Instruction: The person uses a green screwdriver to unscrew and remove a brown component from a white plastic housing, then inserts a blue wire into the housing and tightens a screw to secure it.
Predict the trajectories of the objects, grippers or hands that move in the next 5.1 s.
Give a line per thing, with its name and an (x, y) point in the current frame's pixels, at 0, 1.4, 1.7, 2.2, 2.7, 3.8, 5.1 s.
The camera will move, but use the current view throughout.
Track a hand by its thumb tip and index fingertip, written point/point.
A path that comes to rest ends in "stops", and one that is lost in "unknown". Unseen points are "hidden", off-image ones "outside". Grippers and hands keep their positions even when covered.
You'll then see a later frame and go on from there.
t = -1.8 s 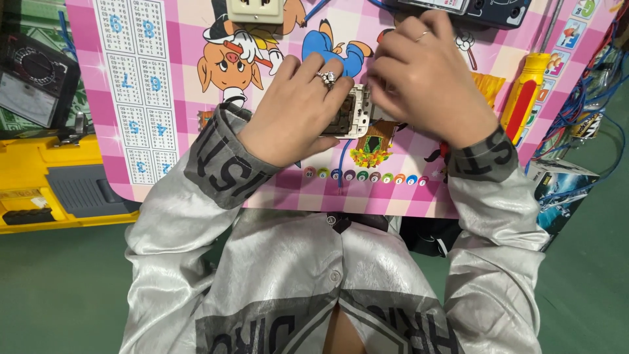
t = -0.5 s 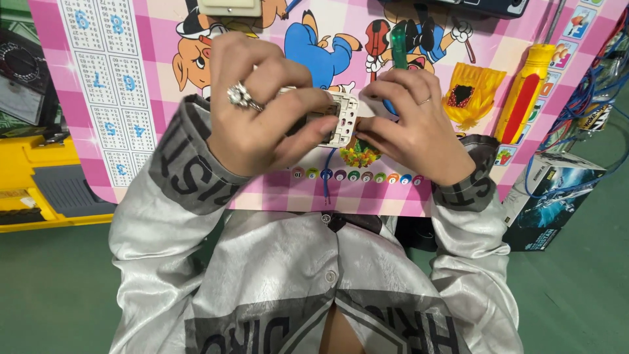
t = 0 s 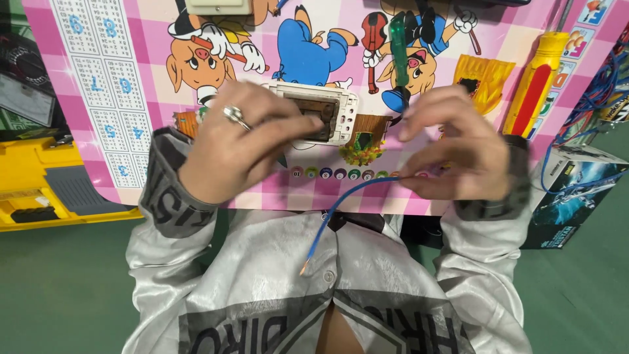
white socket housing with brown insert: (309, 113) (325, 121) (328, 119) (329, 117) (326, 118) (311, 129) (308, 137)
short blue wire: (338, 201) (339, 74) (354, 107) (341, 72) (347, 64) (311, 82) (315, 88)
green screwdriver: (400, 61) (400, 61) (395, 58) (387, 104) (387, 97) hidden (412, 98)
small metal screw: hidden hidden hidden hidden (365, 96) (357, 106) hidden
left hand: (293, 133)/(312, 127) (346, 114)/(321, 105) (333, 111)/(339, 94) (332, 106)/(327, 81) (331, 102)/(339, 86) (324, 149)/(323, 111) (328, 166)/(325, 117)
right hand: (398, 183)/(403, 170) (330, 152)/(342, 93) (371, 91)/(392, 63) (396, 123)/(411, 133) (382, 99)/(391, 104) (352, 104)/(364, 103) (336, 130)/(345, 128)

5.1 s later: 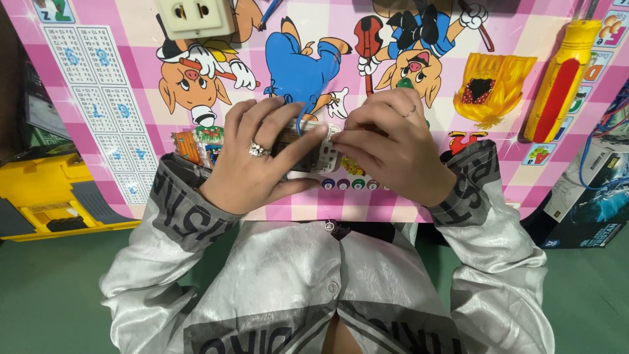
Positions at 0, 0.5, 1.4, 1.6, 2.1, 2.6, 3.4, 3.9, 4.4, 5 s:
white socket housing with brown insert: (305, 149) (306, 148) (273, 110) (267, 116) (336, 144) (327, 174) (331, 190) stops
short blue wire: (313, 96) (325, 86) (315, 66) (290, 60) (356, 44) (386, 100) (392, 115) stops
small metal screw: hidden (378, 127) (379, 122) (371, 127) (381, 144) (364, 166) hidden hidden hidden hidden
left hand: (328, 178)/(320, 129) (311, 184)/(302, 140) (294, 135)/(308, 113) (273, 131)/(289, 115) (339, 174)/(342, 128) (325, 177)/(353, 165) (343, 193)/(357, 168) (342, 187)/(359, 167) stops
right hand: (333, 142)/(342, 140) (384, 130)/(393, 122) (384, 125)/(392, 114) (378, 130)/(385, 119) (389, 144)/(392, 140) (379, 172)/(383, 163) (378, 200)/(366, 191) (369, 209)/(355, 197) (371, 204)/(361, 197) (377, 192)/(361, 194)

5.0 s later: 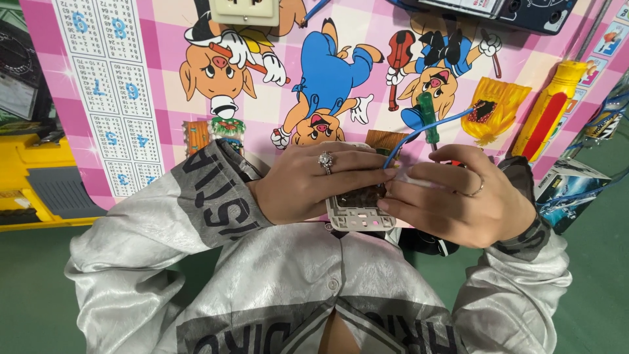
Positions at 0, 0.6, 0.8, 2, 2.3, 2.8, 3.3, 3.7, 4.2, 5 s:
right hand: (399, 199)/(387, 200) (388, 209)/(383, 199) (383, 204)/(383, 190) (380, 200)/(384, 195) (380, 203)/(382, 201) (383, 207)/(383, 199) (382, 205)/(392, 194) (393, 201)/(395, 193) (393, 200)/(386, 189) (398, 189)/(386, 191)

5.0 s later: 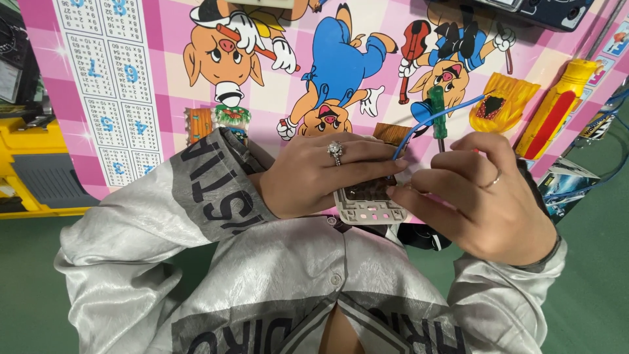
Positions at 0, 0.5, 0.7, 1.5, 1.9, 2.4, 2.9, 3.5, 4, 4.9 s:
short blue wire: (432, 119) (431, 119) (432, 120) (427, 117) (428, 110) (429, 110) (430, 111) (427, 110) (427, 111) (422, 109)
green screwdriver: (438, 115) (438, 115) (438, 115) (438, 115) (438, 115) (521, 160) (483, 258) (474, 257) (465, 258) (430, 252)
left hand: (381, 184)/(400, 166) (377, 179)/(400, 165) (377, 186)/(395, 166) (377, 180)/(394, 165) (374, 189)/(394, 163) (372, 189)/(390, 162) (377, 182)/(398, 161) (372, 173)/(395, 163) (374, 177)/(395, 161) (372, 182)/(393, 160)
right hand: (409, 185)/(398, 187) (402, 182)/(405, 191) (395, 200)/(402, 186) (507, 124)/(528, 114) (527, 139)/(498, 144) (512, 158)/(540, 134) (479, 273)/(524, 268) (472, 257)/(524, 273) (460, 264)/(518, 276) (441, 274)/(447, 269)

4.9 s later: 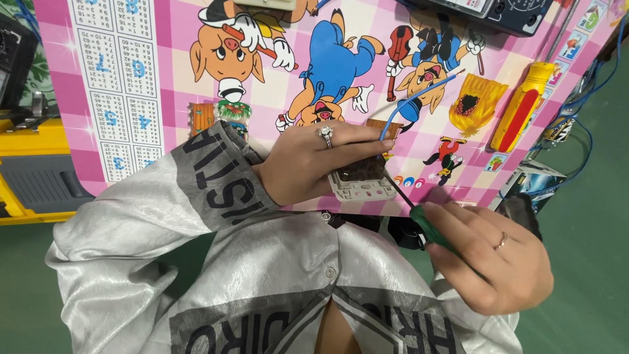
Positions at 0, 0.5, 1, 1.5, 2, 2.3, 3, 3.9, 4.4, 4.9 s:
green screwdriver: (425, 221) (420, 219) (418, 216) (433, 223) (451, 228) (446, 223) (440, 223) (486, 252) (470, 216) (460, 221)
left hand: (367, 170)/(386, 146) (351, 159)/(386, 147) (362, 164)/(387, 147) (365, 162)/(388, 145) (359, 156)/(386, 151) (363, 165)/(385, 157) (360, 167)/(386, 160) (362, 162)/(387, 160) (361, 167)/(388, 157) (368, 173)/(388, 157)
right hand: (434, 250)/(440, 242) (426, 249)/(437, 248) (415, 234)/(440, 238) (423, 235)/(450, 240) (457, 260)/(478, 249) (444, 245)/(475, 247) (439, 245)/(471, 247) (499, 286)/(521, 268) (492, 232)/(492, 215) (469, 228)/(485, 225)

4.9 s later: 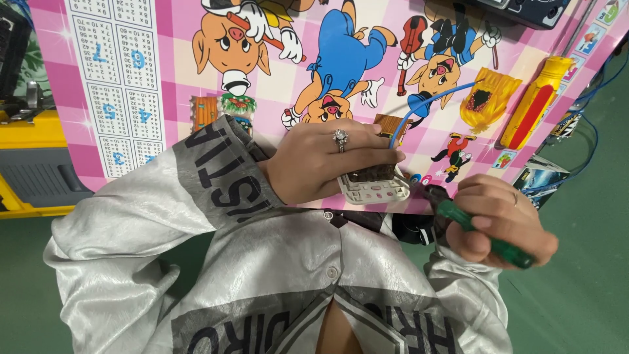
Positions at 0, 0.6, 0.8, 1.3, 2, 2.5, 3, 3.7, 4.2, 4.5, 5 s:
green screwdriver: (468, 223) (451, 230) (453, 229) (453, 232) (450, 237) (459, 234) (446, 236) (445, 233) (441, 237) (430, 235) (441, 238)
right hand: (476, 230)/(493, 227) (440, 248)/(465, 228) (442, 241)/(461, 219) (437, 241)/(464, 222) (438, 230)/(466, 229) (446, 286)/(446, 222) (434, 250)/(454, 220) (434, 287)/(450, 242) (437, 258)/(461, 238) (409, 276)/(426, 251) (429, 244)/(453, 232)

